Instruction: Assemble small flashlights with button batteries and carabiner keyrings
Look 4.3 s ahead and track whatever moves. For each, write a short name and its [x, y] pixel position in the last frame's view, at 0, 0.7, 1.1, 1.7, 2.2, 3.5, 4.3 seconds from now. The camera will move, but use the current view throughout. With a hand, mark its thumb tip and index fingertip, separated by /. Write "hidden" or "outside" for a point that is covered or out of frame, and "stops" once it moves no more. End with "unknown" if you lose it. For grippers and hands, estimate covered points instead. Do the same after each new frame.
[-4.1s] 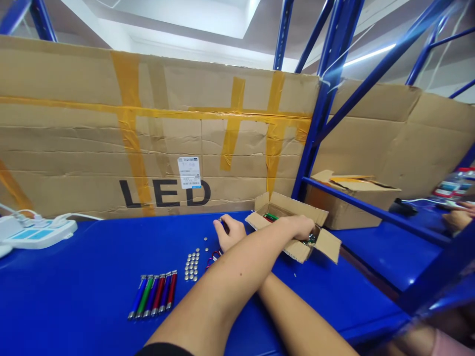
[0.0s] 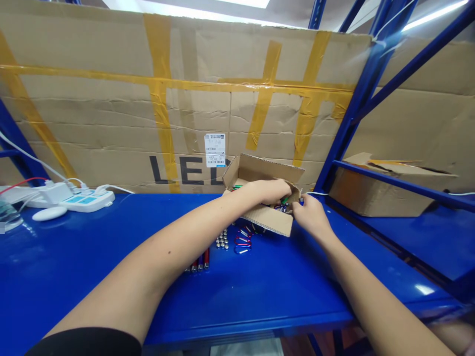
small open cardboard box of flashlight parts: [263, 196] [273, 197] [270, 196] [274, 197] [270, 195] [275, 196] [271, 198]
blue mini flashlight body: [302, 201] [311, 200] stops
small silver flashlight end cap: hidden [234, 189] [209, 208] hidden hidden hidden hidden
small silver flashlight end cap: hidden hidden hidden hidden hidden [300, 183] [188, 212]
left hand: [277, 201]/[280, 205] [235, 199]/[234, 202] [207, 218]/[212, 214] [281, 193]/[284, 198] [297, 209]/[299, 208] [299, 187]/[298, 189] [187, 214]/[186, 214]
right hand: [296, 202]/[291, 202] [304, 204]/[301, 204] [303, 203]/[300, 204] [301, 203]/[298, 202] stops

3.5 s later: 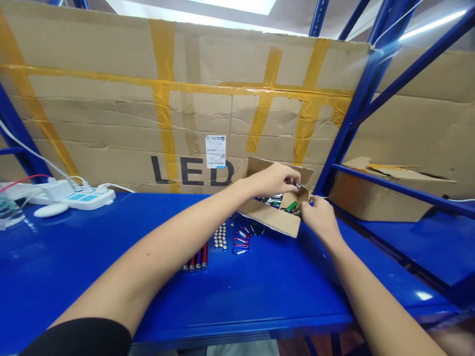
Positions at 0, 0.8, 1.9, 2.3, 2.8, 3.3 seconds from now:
small open cardboard box of flashlight parts: [274, 198] [270, 199] [264, 200] [268, 199] [270, 199] [265, 201]
small silver flashlight end cap: [298, 185] [188, 212] hidden hidden hidden hidden
small silver flashlight end cap: hidden hidden hidden [257, 185] [189, 204] hidden
left hand: [297, 189]/[297, 191] [186, 214]/[185, 214] [247, 195]/[252, 201] [256, 188]/[257, 190] [188, 205]/[189, 207] [230, 194]/[232, 198]

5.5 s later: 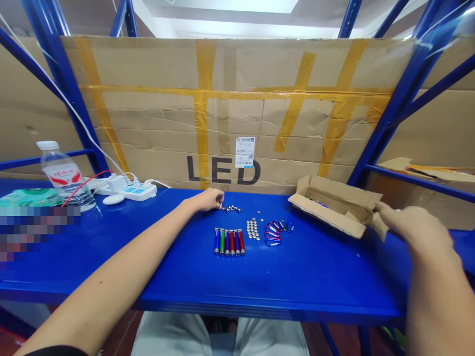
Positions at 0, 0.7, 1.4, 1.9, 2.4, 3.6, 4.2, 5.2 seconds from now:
blue mini flashlight body: hidden hidden [266, 212] [271, 227] [268, 228] [274, 194] [266, 199] [268, 200]
silver button battery: [262, 220] [262, 220] [259, 217] [260, 240] stops
left hand: [221, 208]/[221, 204] [221, 200]/[225, 200] [255, 217]/[255, 218] [252, 209]/[253, 212] [251, 211]/[252, 213] [260, 195]/[263, 197] [260, 194]/[264, 194] [264, 200]/[270, 200]

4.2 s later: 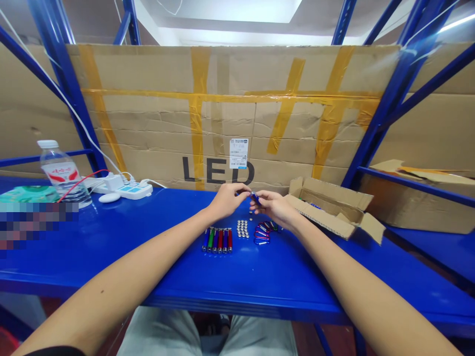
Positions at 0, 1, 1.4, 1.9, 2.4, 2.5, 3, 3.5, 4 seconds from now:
blue mini flashlight body: [256, 199] [257, 199] [258, 199] [259, 199] [264, 198] [266, 199] [259, 203] [261, 203] [263, 203]
left hand: [250, 193]/[253, 194] [253, 198]/[259, 199] [256, 206]/[270, 196] [248, 196]/[255, 194] [250, 212]/[253, 216] [248, 212]/[251, 215] [251, 202]/[255, 203] [255, 204]/[257, 204] [247, 208]/[250, 211]
right hand: [255, 200]/[253, 198] [259, 205]/[256, 200] [259, 205]/[256, 200] [260, 207]/[257, 201] [262, 202]/[264, 197] [261, 205]/[263, 200] [260, 210]/[255, 207] [259, 208]/[253, 207] [264, 207]/[257, 205]

